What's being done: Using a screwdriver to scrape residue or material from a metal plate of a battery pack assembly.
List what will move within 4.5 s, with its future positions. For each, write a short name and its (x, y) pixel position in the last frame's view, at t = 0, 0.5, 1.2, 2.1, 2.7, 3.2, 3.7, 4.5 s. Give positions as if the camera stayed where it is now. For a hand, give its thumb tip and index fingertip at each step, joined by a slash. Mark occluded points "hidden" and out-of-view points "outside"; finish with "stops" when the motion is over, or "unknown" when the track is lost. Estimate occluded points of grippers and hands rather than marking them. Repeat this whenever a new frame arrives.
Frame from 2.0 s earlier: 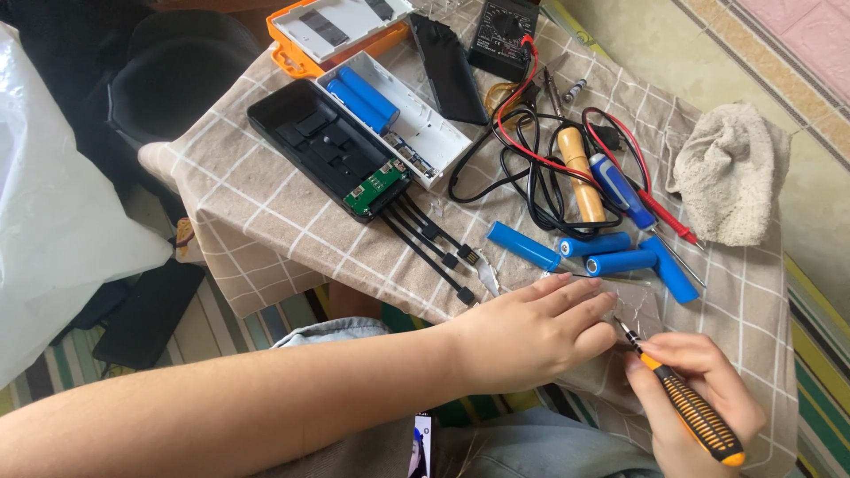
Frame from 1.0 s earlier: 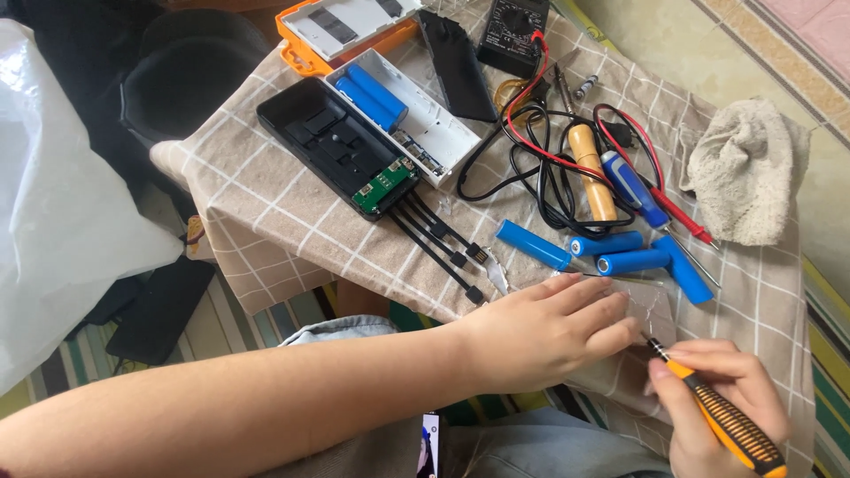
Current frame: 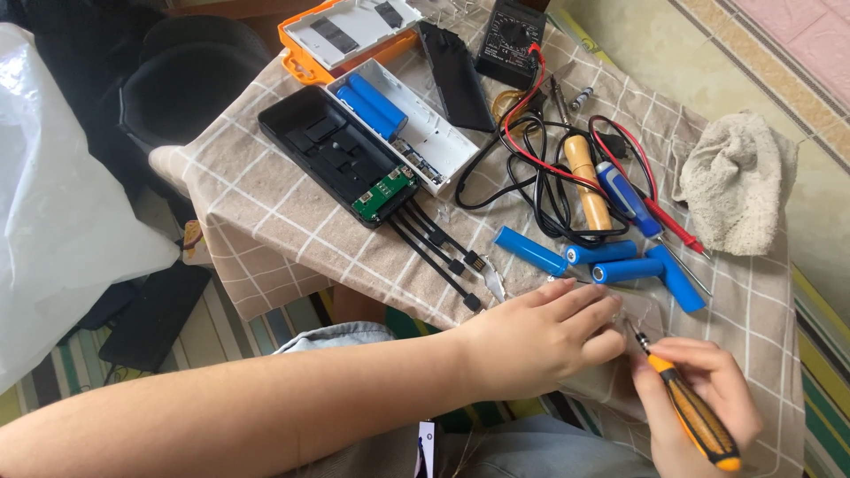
orange and black screwdriver: (691, 408) (705, 407) (717, 406) (717, 411) (701, 400) (699, 398) (706, 407) (703, 395)
left hand: (589, 348)/(607, 339) (585, 352)/(618, 330) (586, 357)/(627, 345) stops
right hand: (639, 356)/(657, 354) (655, 350)/(682, 350) (665, 348)/(687, 363) (661, 352)/(685, 367) (652, 344)/(676, 358) (652, 346)/(673, 357) (653, 351)/(675, 362) (657, 344)/(676, 358)

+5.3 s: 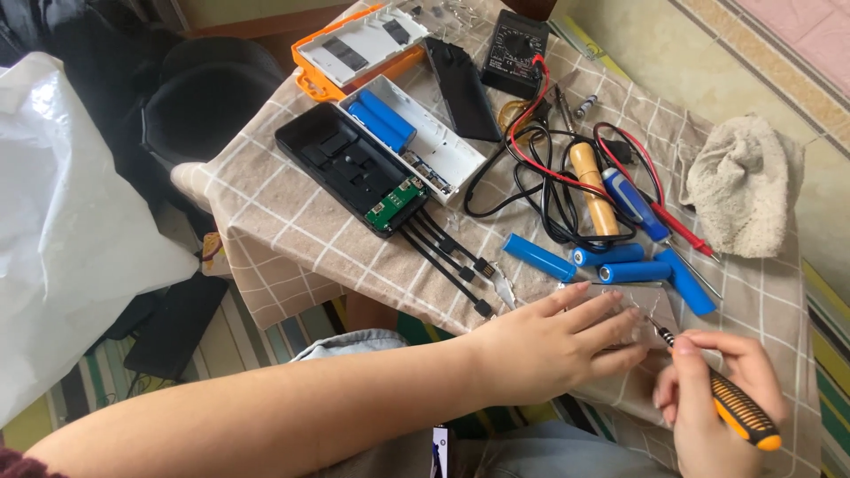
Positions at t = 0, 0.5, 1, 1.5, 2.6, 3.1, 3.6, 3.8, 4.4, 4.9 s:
orange and black screwdriver: (724, 394) (722, 396) (719, 396) (710, 394) (714, 402) (714, 393) (717, 384) (705, 387) (703, 400) (709, 406)
left hand: (603, 361)/(637, 349) (604, 359)/(637, 348) (604, 360)/(638, 347) (604, 358)/(638, 347) (602, 359)/(638, 346) (578, 374)/(639, 348) (598, 381)/(643, 370) (588, 390)/(633, 380) stops
right hand: (685, 340)/(690, 343) (685, 343)/(688, 348) (680, 341)/(686, 352) (674, 338)/(678, 349) (676, 345)/(682, 356) (668, 340)/(693, 353) (673, 343)/(699, 348) (667, 352)/(689, 355) (665, 359)/(678, 367) (672, 365)/(674, 373)

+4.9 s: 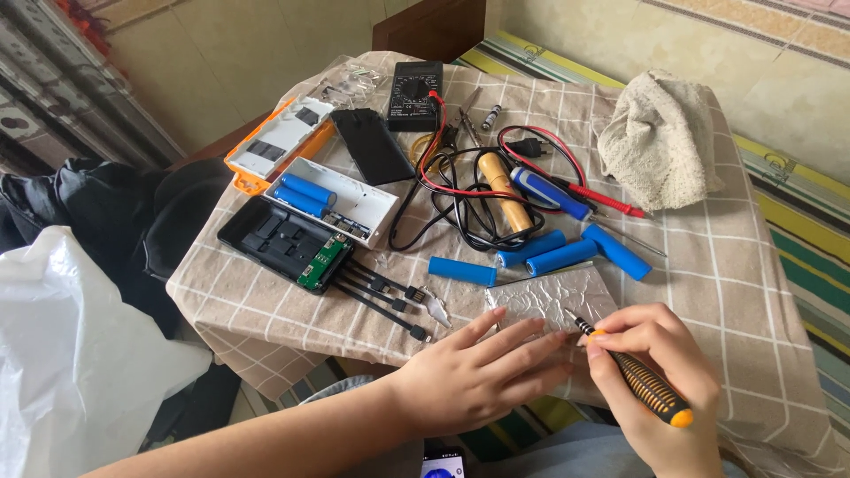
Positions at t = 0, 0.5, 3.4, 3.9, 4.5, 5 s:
orange and black screwdriver: (636, 376) (639, 372) hidden hidden outside (646, 376)
flat silver battery pack: (551, 303) (552, 302) (565, 304) (565, 304) (574, 319) (550, 310)
left hand: (527, 391)/(566, 370) (527, 388)/(567, 368) (486, 451)/(563, 386) (524, 436)/(579, 374) (570, 367)/(571, 311) (552, 349)/(552, 291)

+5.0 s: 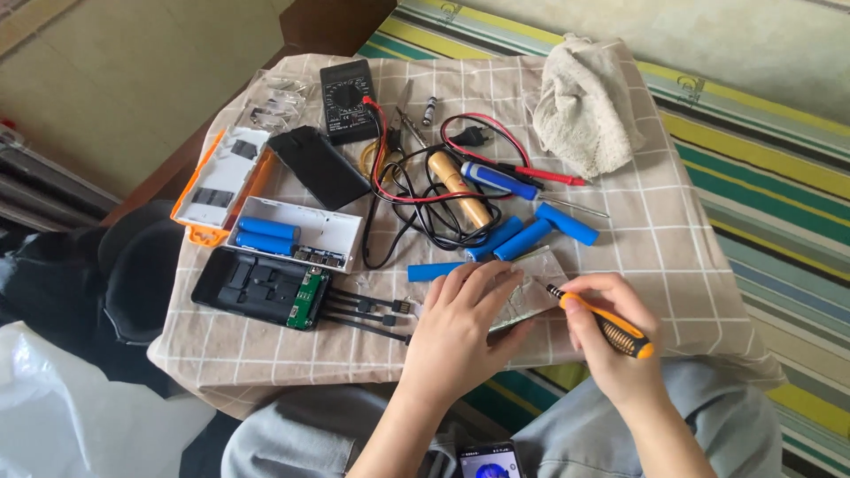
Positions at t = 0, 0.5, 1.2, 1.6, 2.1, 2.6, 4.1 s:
orange and black screwdriver: (606, 324) (598, 333) (591, 338) (599, 316) (582, 314) (587, 310) (607, 294)
right hand: (568, 302)/(564, 296) (561, 308)/(554, 307) (551, 320)/(546, 307) (563, 292)/(571, 286) (549, 280)/(548, 285) (545, 280)/(556, 285) (567, 273)/(573, 283)

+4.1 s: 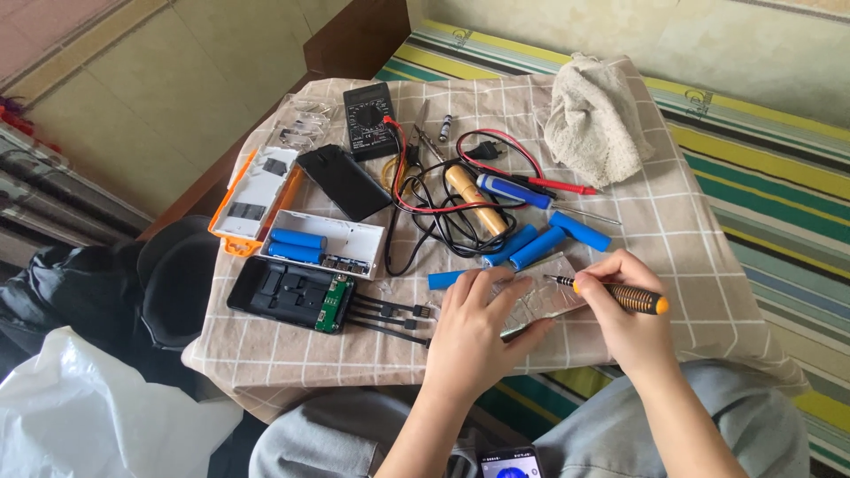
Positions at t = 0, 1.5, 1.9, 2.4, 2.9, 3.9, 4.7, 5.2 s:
orange and black screwdriver: (618, 295) (621, 293) (610, 295) (617, 295) (610, 292) (613, 292) (620, 289) (606, 311)
left hand: (549, 320)/(528, 280) (548, 321)/(527, 280) (548, 321)/(528, 280) (549, 321)/(529, 282) (549, 321)/(528, 282) (549, 322)/(528, 283) (546, 326)/(553, 291) (539, 324)/(565, 293)
right hand: (578, 274)/(584, 285) (582, 273)/(588, 284) (574, 274)/(583, 284) (578, 274)/(587, 283) (573, 273)/(582, 283) (571, 272)/(579, 271) (587, 274)/(604, 272) (581, 283)/(596, 302)

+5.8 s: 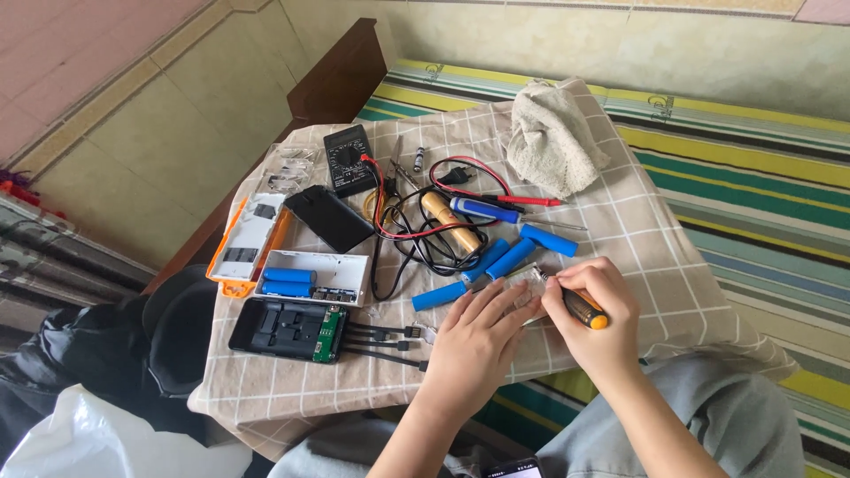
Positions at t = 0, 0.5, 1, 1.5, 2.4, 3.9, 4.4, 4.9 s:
orange and black screwdriver: (578, 304) (584, 307) (586, 305) (584, 306) (586, 302) (584, 305) (589, 294) (576, 283)
flat silver battery pack: (518, 299) (516, 298) (517, 300) (516, 299) (516, 298) (516, 299) (513, 305) (504, 310)
left hand: (523, 331)/(536, 306) (522, 330)/(535, 306) (523, 331)/(535, 307) (523, 330)/(535, 307) (523, 332)/(535, 305) (524, 330)/(535, 305) (514, 327)/(507, 288) (429, 283)/(435, 268)
right hand: (553, 281)/(567, 297) (560, 282)/(575, 301) (562, 280)/(575, 299) (560, 282)/(574, 299) (560, 280)/(573, 296) (557, 281)/(569, 295) (560, 274)/(575, 278) (544, 278)/(558, 268)

